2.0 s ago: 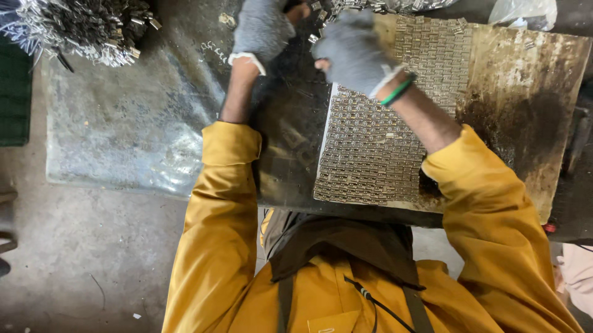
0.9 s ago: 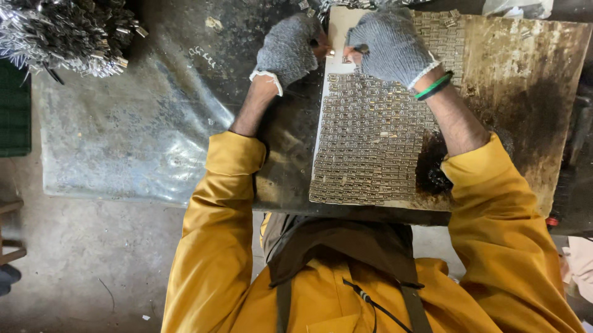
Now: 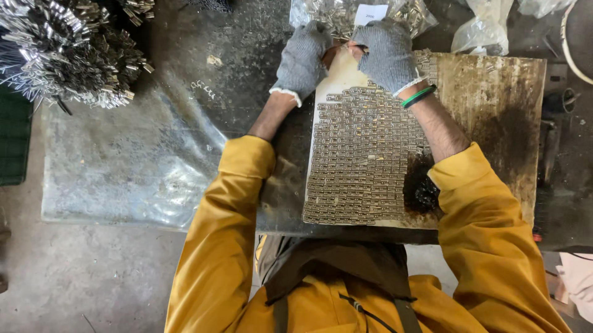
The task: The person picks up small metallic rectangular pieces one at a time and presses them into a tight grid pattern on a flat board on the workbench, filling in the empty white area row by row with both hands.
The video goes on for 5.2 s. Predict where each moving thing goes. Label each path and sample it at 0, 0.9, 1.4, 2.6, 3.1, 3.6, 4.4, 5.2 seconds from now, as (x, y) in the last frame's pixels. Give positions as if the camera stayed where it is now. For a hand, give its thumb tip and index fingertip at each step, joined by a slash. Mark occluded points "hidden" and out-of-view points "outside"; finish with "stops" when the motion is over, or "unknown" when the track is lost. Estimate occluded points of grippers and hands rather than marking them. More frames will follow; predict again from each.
small rectangular metal piece: (344, 43) (335, 66) hidden hidden hidden hidden hidden hidden
small rectangular metal piece: hidden hidden hidden (297, 78) (322, 96) stops
left hand: (329, 53)/(328, 38) (335, 65)/(337, 55) (325, 54)/(322, 46) (284, 52)/(286, 43) (324, 78)/(323, 67) (314, 78)/(314, 66) (319, 72)/(318, 61) (317, 72)/(313, 64)
right hand: (350, 48)/(352, 47) (341, 71)/(348, 68) (338, 76)/(344, 70) (312, 69)/(314, 69) (343, 76)/(345, 71) (345, 56)/(347, 60) (345, 72)/(349, 69) (336, 75)/(341, 72)

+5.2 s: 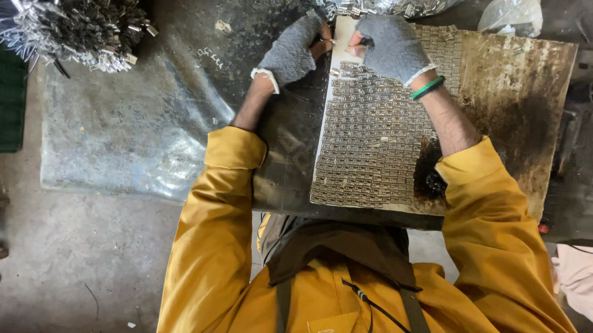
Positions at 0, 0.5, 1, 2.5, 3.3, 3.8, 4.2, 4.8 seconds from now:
left hand: (329, 47)/(325, 38) (315, 24)/(309, 17) (294, 17)/(296, 9) (329, 41)/(338, 31) (338, 51)/(329, 37) (342, 56)/(344, 49) (332, 25)/(339, 8) unknown
right hand: (349, 52)/(354, 48) (343, 57)/(349, 53) (322, 48)/(325, 49) (363, 53)/(366, 51) (371, 38)/(371, 37) (367, 18)/(365, 22) (361, 41)/(364, 41) (358, 49)/(358, 48)

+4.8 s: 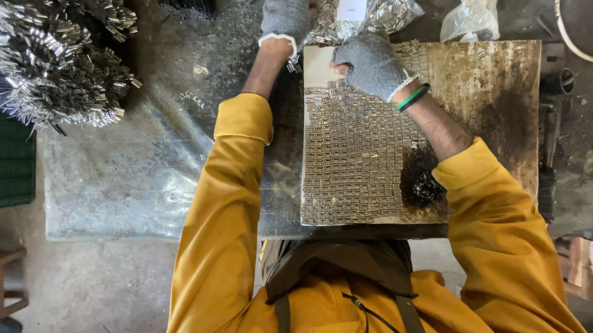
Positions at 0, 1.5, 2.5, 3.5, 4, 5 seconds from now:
right hand: (335, 69)/(336, 68) (320, 32)/(323, 36) (318, 76)/(322, 72) (321, 63)/(326, 61) (310, 59)/(315, 59) (341, 60)/(350, 58)

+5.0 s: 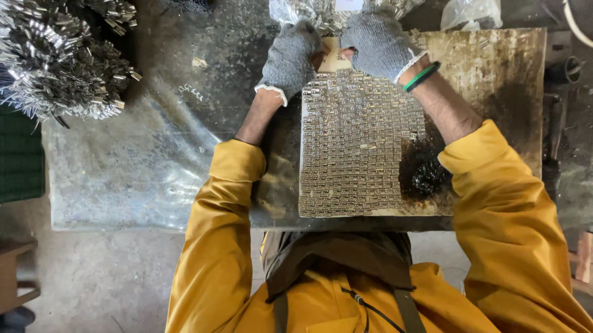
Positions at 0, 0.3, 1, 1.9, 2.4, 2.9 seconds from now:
left hand: (319, 57)/(321, 49) (339, 56)/(323, 54) (300, 28)/(292, 3) (320, 28)/(322, 17) (314, 41)/(319, 34) (318, 57)/(316, 48)
right hand: (342, 53)/(352, 51) (345, 57)/(354, 58) (351, 6)/(354, 16) (337, 20)/(336, 19) (339, 27)/(338, 22) (334, 42)/(338, 39)

